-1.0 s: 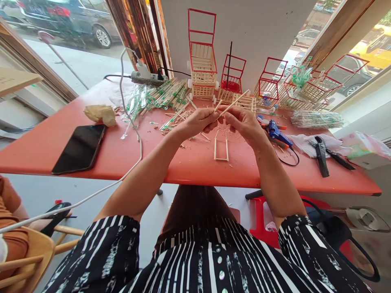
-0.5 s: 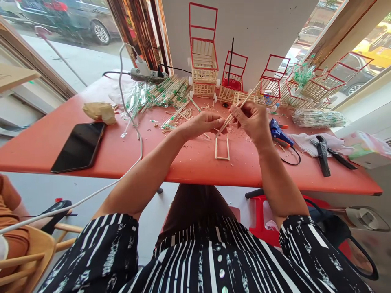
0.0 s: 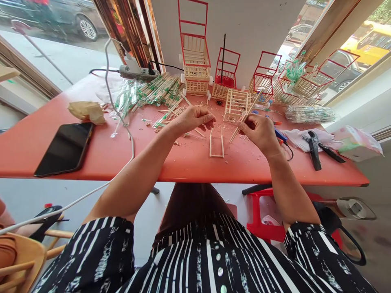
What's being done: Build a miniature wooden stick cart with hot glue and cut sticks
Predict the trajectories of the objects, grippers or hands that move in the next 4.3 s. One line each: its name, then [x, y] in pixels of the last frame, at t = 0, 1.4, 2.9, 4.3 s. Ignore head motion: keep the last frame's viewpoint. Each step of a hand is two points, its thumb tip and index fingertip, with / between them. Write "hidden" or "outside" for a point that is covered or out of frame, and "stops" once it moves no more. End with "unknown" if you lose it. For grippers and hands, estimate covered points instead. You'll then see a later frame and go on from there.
long wooden stick: [246, 116] [232, 113] [232, 114] [223, 107]
short wooden stick: hidden [220, 133] [220, 133] [209, 126]
black cutting pliers: [314, 149] [314, 149] [314, 149] [335, 146]
left hand: [217, 117]/[214, 124] [230, 132]/[226, 134] [235, 130]/[228, 133] [222, 125]/[216, 128]
right hand: [235, 122]/[239, 130] [215, 113]/[227, 122] [218, 115]/[227, 126] [327, 150]/[347, 142]

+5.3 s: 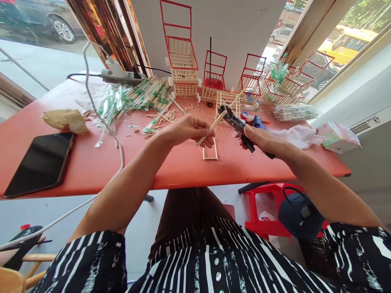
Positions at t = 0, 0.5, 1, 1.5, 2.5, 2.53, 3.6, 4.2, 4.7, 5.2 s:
long wooden stick: [219, 119] [218, 121] [217, 123] [217, 128] [215, 129] [216, 128] [215, 128] [214, 128] [209, 130] [194, 126]
short wooden stick: [208, 133] [208, 132] [207, 135] [208, 138] [207, 138] [207, 138] [206, 138] [206, 137] [204, 136] [193, 127]
black cutting pliers: [238, 126] [234, 123] [232, 125] [230, 128] [229, 130] [230, 130] [227, 129] [226, 128] [223, 128] [211, 119]
left hand: [219, 135]/[214, 137] [218, 136]/[216, 136] [217, 138]/[215, 140] [218, 140]/[211, 145] [216, 140]/[211, 144] [216, 140]/[211, 144] [217, 142]/[211, 144] [218, 142]/[211, 143] [215, 141]/[209, 142] [205, 133]/[198, 134]
right hand: [243, 125]/[240, 140] [238, 122]/[236, 140] [234, 126]/[239, 143] [232, 129]/[239, 146] [230, 128]/[237, 148] [230, 128]/[237, 148] [230, 132]/[238, 148] [233, 132]/[236, 150] [229, 129]/[237, 149] [216, 118]/[228, 137]

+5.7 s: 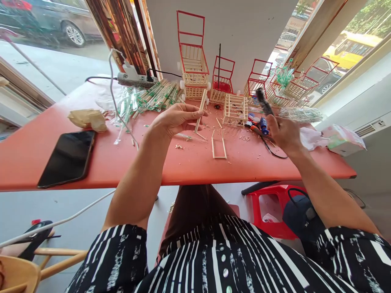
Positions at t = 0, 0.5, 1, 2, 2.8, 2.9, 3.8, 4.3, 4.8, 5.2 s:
long wooden stick: [201, 111] [207, 115] [207, 113] [224, 121] [227, 127] [227, 128] [237, 123] [236, 128] [237, 127] [239, 126]
short wooden stick: [200, 111] [206, 115] [206, 113] [224, 121] [226, 127] [227, 128] [237, 123] [235, 128] [236, 127] [238, 125]
black cutting pliers: [266, 107] [311, 143] [308, 147] [312, 148] stops
left hand: [208, 113]/[205, 115] [215, 120]/[210, 120] [217, 118]/[205, 120] [233, 131]/[223, 133] [233, 137]/[228, 139] [234, 137]/[227, 139] [226, 129]/[225, 130] [225, 131]/[223, 132] [224, 129]/[222, 129] [222, 126]/[221, 127]
right hand: [264, 116]/[267, 131] [306, 149]/[327, 147] [312, 140]/[321, 132] [220, 119]/[224, 123] [222, 125]/[229, 129] [223, 125]/[229, 129] [235, 120]/[239, 124] [234, 126]/[237, 130] [236, 126]/[237, 128] [236, 121]/[241, 125]

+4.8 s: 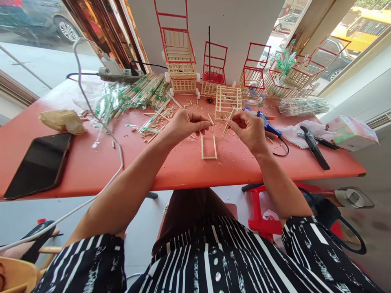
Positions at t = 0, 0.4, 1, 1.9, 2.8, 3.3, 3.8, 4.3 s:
long wooden stick: [228, 123] [231, 122] [228, 126] [242, 107] hidden hidden [222, 103] [223, 104]
short wooden stick: [227, 123] [229, 121] [227, 126] [241, 107] hidden hidden hidden hidden
left hand: [213, 125]/[212, 126] [210, 122]/[211, 124] [214, 127]/[212, 127] [218, 117]/[214, 123] [215, 103]/[213, 102] [215, 103]/[215, 104] stops
right hand: [227, 122]/[229, 124] [226, 117]/[233, 120] [222, 119]/[230, 123] [234, 102]/[242, 106] [220, 109]/[225, 102] [220, 108]/[224, 102] [229, 104]/[231, 104] [230, 104]/[230, 104]

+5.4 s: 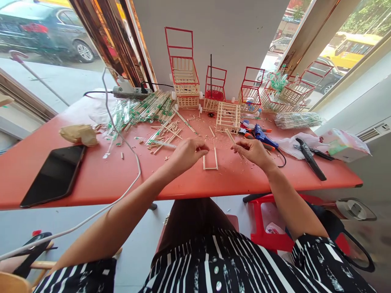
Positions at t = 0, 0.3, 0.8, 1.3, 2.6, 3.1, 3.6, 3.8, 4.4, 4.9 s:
long wooden stick: [233, 142] [236, 142] [240, 143] [240, 143] [225, 151] [223, 152] [221, 151] [217, 151] [220, 155] [223, 158]
short wooden stick: [232, 142] [234, 142] [239, 143] [239, 143] [225, 151] [223, 152] [221, 151] [221, 152] [222, 155] [223, 158]
U-shaped wooden stick frame: [210, 158] [210, 157] [210, 152] [200, 123] stops
white power cable: [139, 163] [139, 163] [139, 163] [156, 156] [110, 149] [144, 154] [105, 158] stops
left hand: [206, 152]/[208, 153] [208, 171]/[210, 172] [207, 162]/[209, 167] [198, 132]/[201, 135] [157, 112]/[163, 112] [218, 68]/[220, 74] [243, 172]/[248, 174] [223, 163]/[230, 166] [222, 160]/[228, 161] [214, 158]/[214, 163]
right hand: [230, 146]/[231, 151] [233, 145]/[233, 149] [237, 144]/[236, 149] [237, 144]/[235, 148] [229, 153]/[229, 158] [227, 154]/[228, 160] [228, 156]/[228, 160] [227, 156]/[227, 161] [227, 154]/[229, 160] [227, 154]/[227, 153]

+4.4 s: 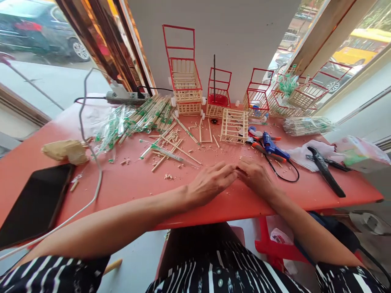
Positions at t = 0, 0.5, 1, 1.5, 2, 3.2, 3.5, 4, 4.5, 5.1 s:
long wooden stick: [226, 169] [229, 172] [235, 174] stops
short wooden stick: [228, 170] [229, 172] [236, 174] stops
blue bottle cap: hidden hidden hidden hidden [259, 123] [241, 156] stops
translucent pale bottle cap: hidden hidden hidden hidden [259, 132] [247, 165] stops
white bottle cap: hidden hidden hidden hidden hidden hidden hidden hidden [267, 97] [249, 120]
left hand: [230, 177]/[235, 176] [220, 172]/[219, 177] [221, 173]/[219, 178] [221, 174]/[219, 178] [221, 173]/[220, 178] stops
right hand: [234, 167]/[236, 174] [235, 169]/[234, 167] unknown

